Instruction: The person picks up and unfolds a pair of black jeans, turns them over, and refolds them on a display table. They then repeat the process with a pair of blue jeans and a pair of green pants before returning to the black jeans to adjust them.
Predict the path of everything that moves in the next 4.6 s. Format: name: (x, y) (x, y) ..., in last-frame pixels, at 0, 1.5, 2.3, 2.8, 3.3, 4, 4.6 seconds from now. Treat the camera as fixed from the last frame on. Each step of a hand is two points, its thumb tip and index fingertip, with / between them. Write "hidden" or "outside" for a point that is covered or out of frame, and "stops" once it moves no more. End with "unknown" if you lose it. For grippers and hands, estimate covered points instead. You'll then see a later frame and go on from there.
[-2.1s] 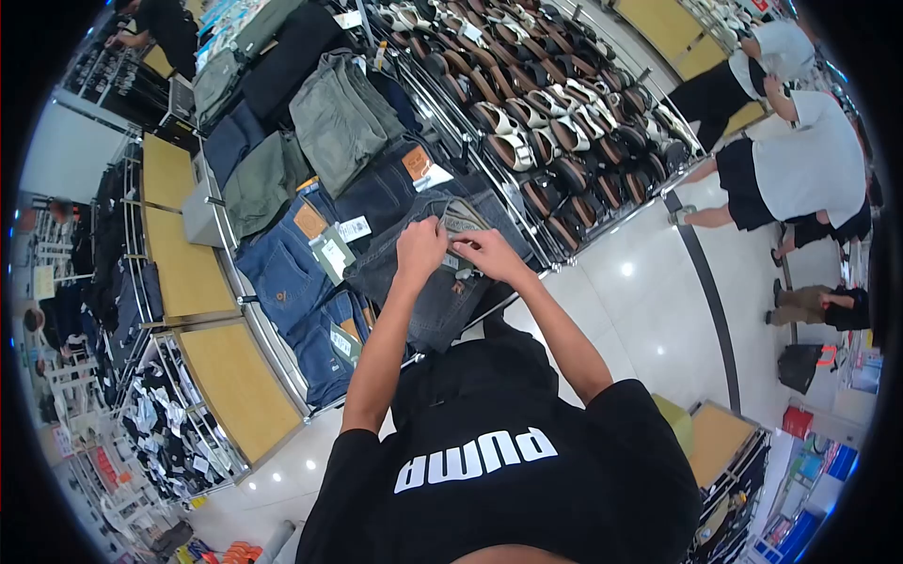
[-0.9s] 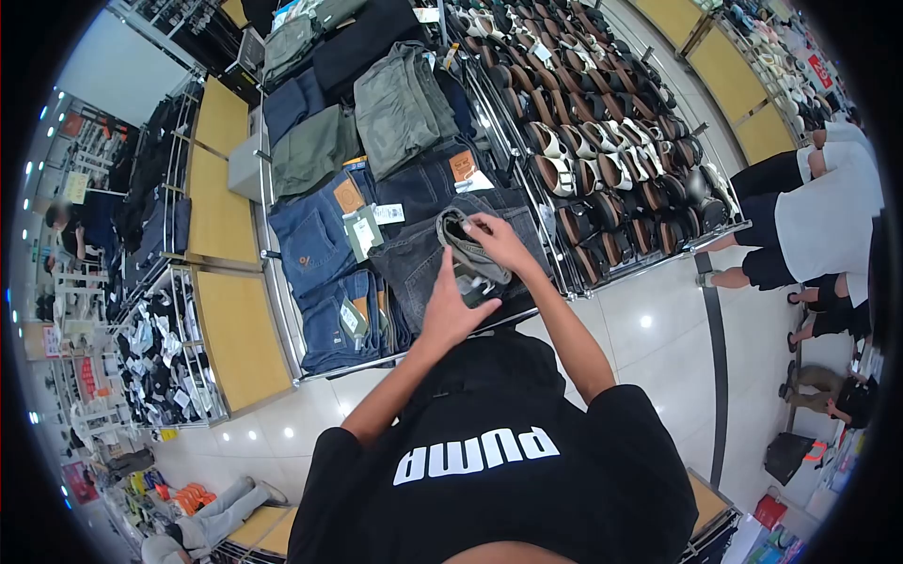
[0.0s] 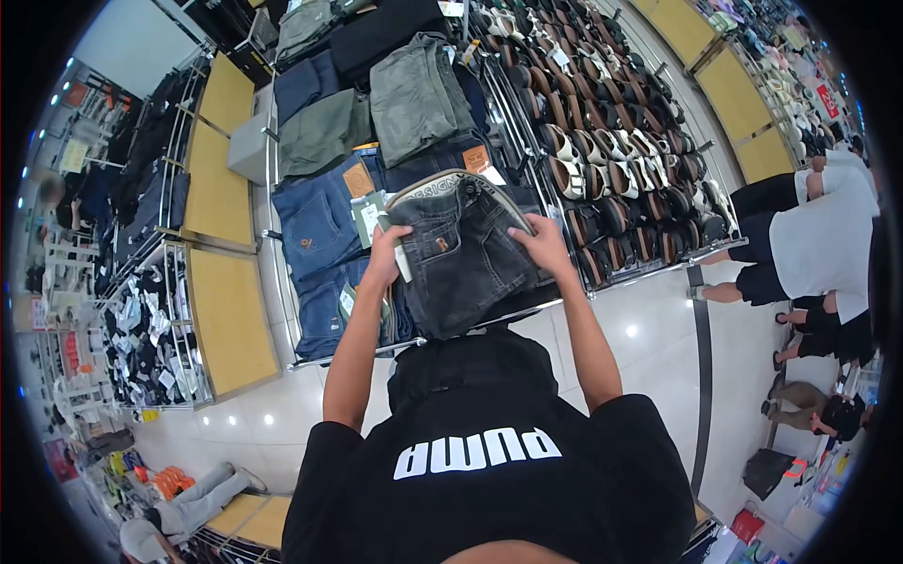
dark grey denim shorts: (463, 254) (392, 153) (440, 239) (435, 255) (445, 270) stops
left hand: (406, 228)/(408, 212) (163, 91)/(178, 61) (352, 174)/(333, 157) (448, 183)/(437, 191) (419, 191)/(413, 208) (424, 187)/(420, 185) (426, 194)/(425, 196)
right hand: (510, 230)/(515, 229) outside (478, 154)/(481, 146) (496, 189)/(487, 187) (503, 209)/(494, 197) (462, 180)/(458, 184) (466, 213)/(466, 213)

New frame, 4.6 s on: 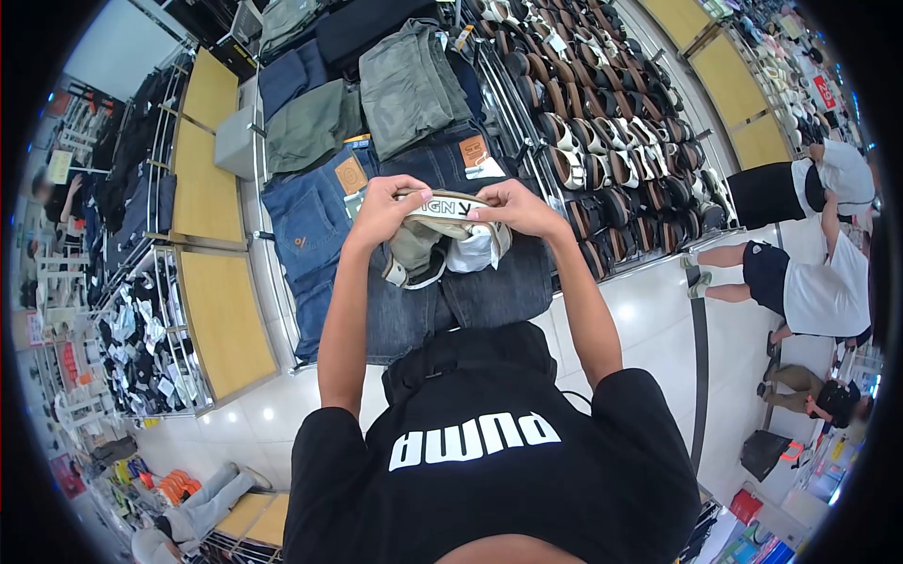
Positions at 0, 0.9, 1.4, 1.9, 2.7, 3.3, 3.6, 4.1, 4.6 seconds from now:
left hand: (428, 194)/(427, 196) (401, 179)/(404, 188) (391, 186)/(392, 190) (386, 182)/(388, 182) (434, 170)/(427, 178) (416, 198)/(410, 208) (458, 200)/(455, 195) (436, 218)/(427, 206) (470, 207)/(451, 213)
right hand: (471, 213)/(470, 213) (452, 224)/(461, 221) (444, 204)/(450, 198) (444, 211)/(443, 199) (428, 211)/(435, 184) (493, 185)/(493, 162) (461, 204)/(450, 185) (464, 200)/(483, 198) (468, 208)/(467, 193)

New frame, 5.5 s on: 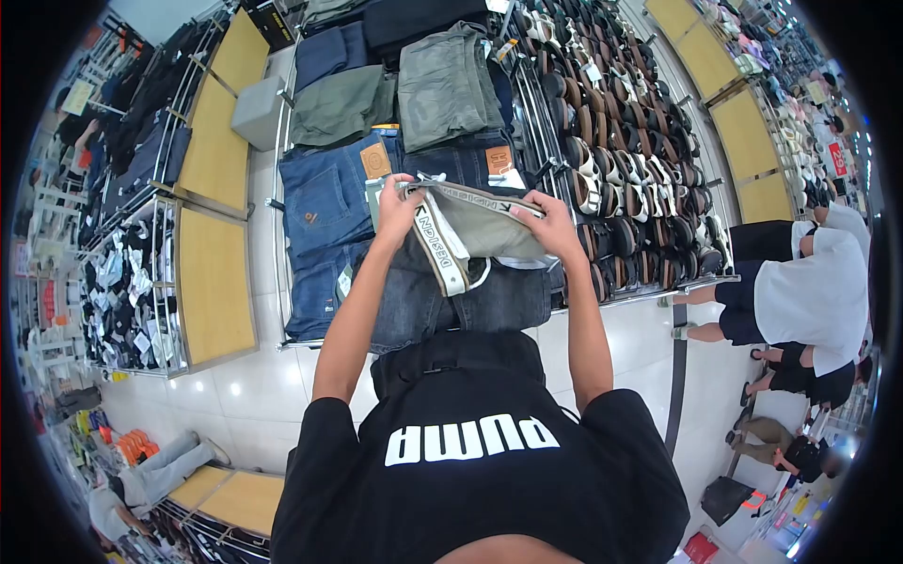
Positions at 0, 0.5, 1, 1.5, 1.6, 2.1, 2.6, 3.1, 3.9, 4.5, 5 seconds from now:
dark grey denim shorts: (454, 271) (457, 272) (460, 274) (460, 263) (461, 262) (465, 259) (462, 255) (462, 256) (462, 209) (468, 225) (465, 257)
left hand: (422, 193)/(415, 181) (447, 194)/(440, 198) (438, 216)/(431, 215) (418, 185)/(410, 172) (406, 178)/(399, 168) (428, 174)/(421, 167) (437, 186)/(416, 169) (410, 185)/(408, 184) (357, 116)/(363, 129) (367, 136)/(369, 144) (400, 186)/(388, 181)
right hand: (513, 214)/(522, 214) (459, 225)/(475, 178) (479, 193)/(477, 184) (501, 222)/(505, 196) (527, 245)/(534, 225) (534, 203)/(539, 194) (533, 260)/(530, 212) (534, 217)/(543, 208) (564, 126)/(574, 128) (559, 150)/(561, 141) (530, 193)/(558, 175)

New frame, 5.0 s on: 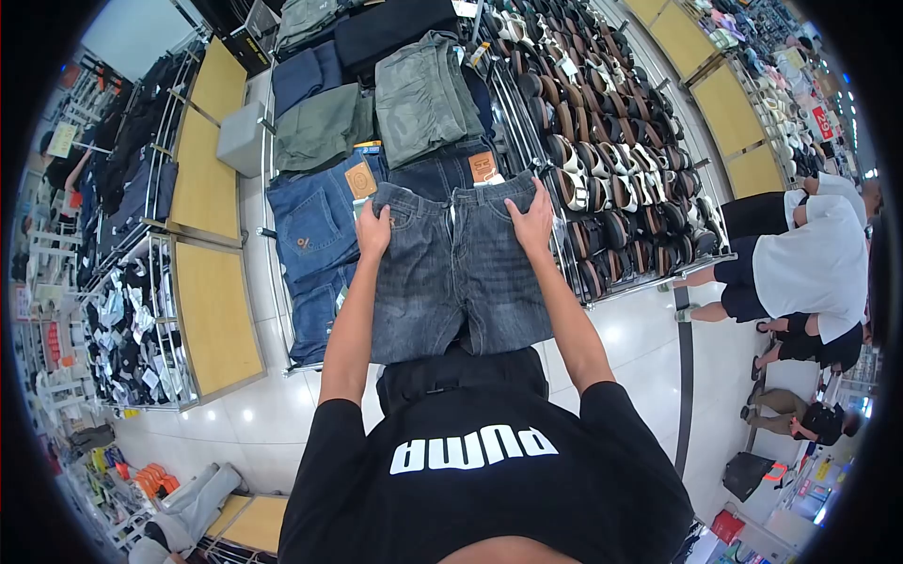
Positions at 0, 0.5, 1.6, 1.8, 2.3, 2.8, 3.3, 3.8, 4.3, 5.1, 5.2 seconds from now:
dark grey denim shorts: (457, 268) (457, 260) (456, 272) (455, 272) (461, 247) (478, 214) (509, 103) (476, 262) (467, 291) (469, 264) (464, 263)
left hand: (386, 204)/(374, 200) (372, 197)/(370, 193) (444, 180)/(454, 173) (448, 185)/(460, 184) (418, 165)/(414, 166) (442, 137)/(435, 115) (413, 54)/(383, 23) (440, 327)/(452, 297) (437, 366)/(450, 337) (456, 207)/(456, 209) (452, 211)/(443, 206)
right hand: (515, 198)/(541, 176) (538, 185)/(548, 178) (467, 173)/(443, 165) (459, 176)/(465, 145) (501, 215)/(523, 171) (535, 152)/(578, 100) (600, 95)/(664, 54) (529, 339)/(543, 309) (461, 311)/(448, 297) (496, 284)/(497, 275) (507, 276)/(510, 271)

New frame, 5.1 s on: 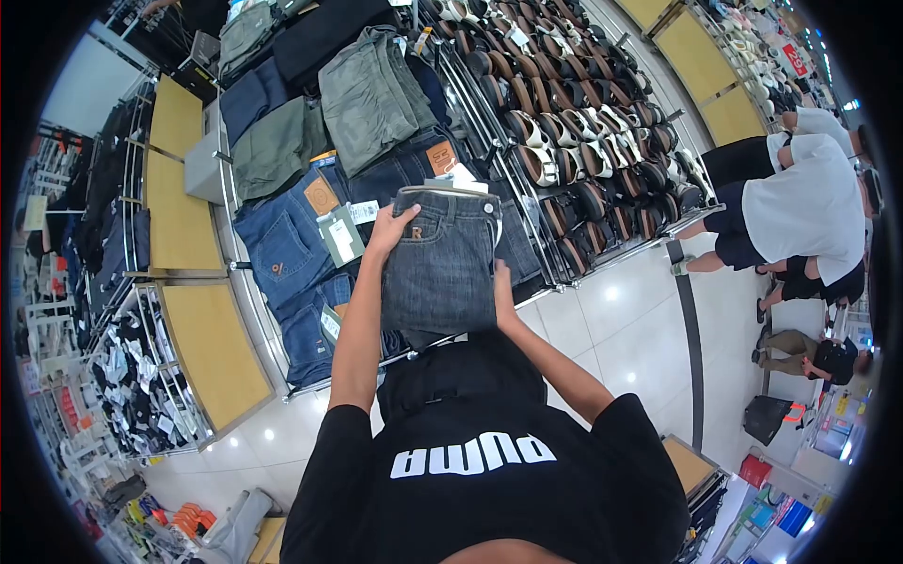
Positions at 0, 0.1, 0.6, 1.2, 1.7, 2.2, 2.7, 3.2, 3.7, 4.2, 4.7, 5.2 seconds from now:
dark grey denim shorts: (442, 262) (436, 263) (434, 263) (393, 272) (353, 280) (333, 288) (341, 291) (340, 292) (342, 292) (343, 289) (353, 275) (426, 263)
second dark grey denim shorts: (518, 248) (518, 248) (518, 248) (518, 248) (518, 248) (518, 248) (434, 256) (436, 262) (441, 263) (449, 262) (455, 263) hidden
left hand: (418, 208)/(419, 209) (414, 212)/(406, 208) (408, 233)/(388, 231) (365, 243)/(359, 236) (317, 260)/(316, 244) (301, 253)/(291, 253) (309, 257)/(293, 257) (314, 261)/(303, 265) (315, 262)/(305, 264) (313, 264)/(304, 257) (341, 255)/(331, 237) (423, 213)/(423, 193)
right hand: (474, 278)/(473, 268) (483, 268)/(487, 261) (458, 266)/(476, 249) (414, 314)/(423, 277) (388, 341)/(384, 304) (343, 302)/(359, 273) (439, 288)/(444, 267) (431, 289)/(438, 252) (483, 242)/(497, 226) (424, 290)/(417, 261) (460, 259)/(443, 238) (487, 270)/(462, 257)

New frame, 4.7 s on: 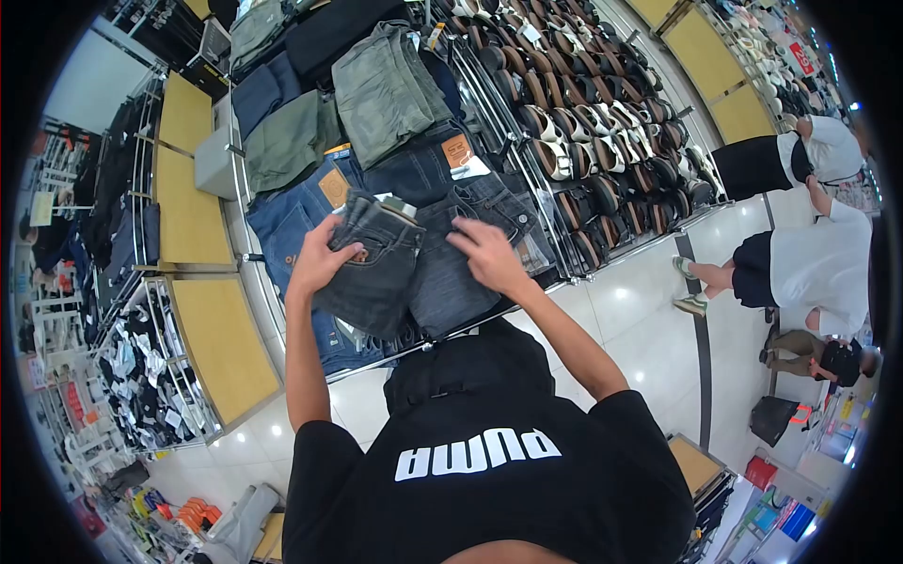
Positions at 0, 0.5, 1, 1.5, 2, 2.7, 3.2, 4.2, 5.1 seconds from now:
dark grey denim shorts: (370, 265) (442, 254) (471, 253) (461, 250) (461, 254) (455, 250) (449, 258) stops
blue jeans with green tag: (347, 343) (347, 343) (347, 343) (347, 343) (347, 343) (347, 343) (264, 376) (237, 404) (223, 393)
left hand: (358, 244)/(349, 226) (441, 203)/(441, 183) (472, 210)/(464, 180) (482, 267)/(467, 232) (441, 279)/(430, 261) (368, 317)/(353, 308) (366, 321)/(354, 316) (306, 330)/(309, 293) (305, 305)/(308, 285)
right hand: (477, 250)/(460, 229) (504, 261)/(478, 248) (493, 267)/(501, 254) (505, 252)/(521, 245) (509, 251)/(552, 231) (505, 250)/(527, 225) (413, 279)/(425, 251) (337, 357)/(329, 339) (330, 339)/(342, 330)

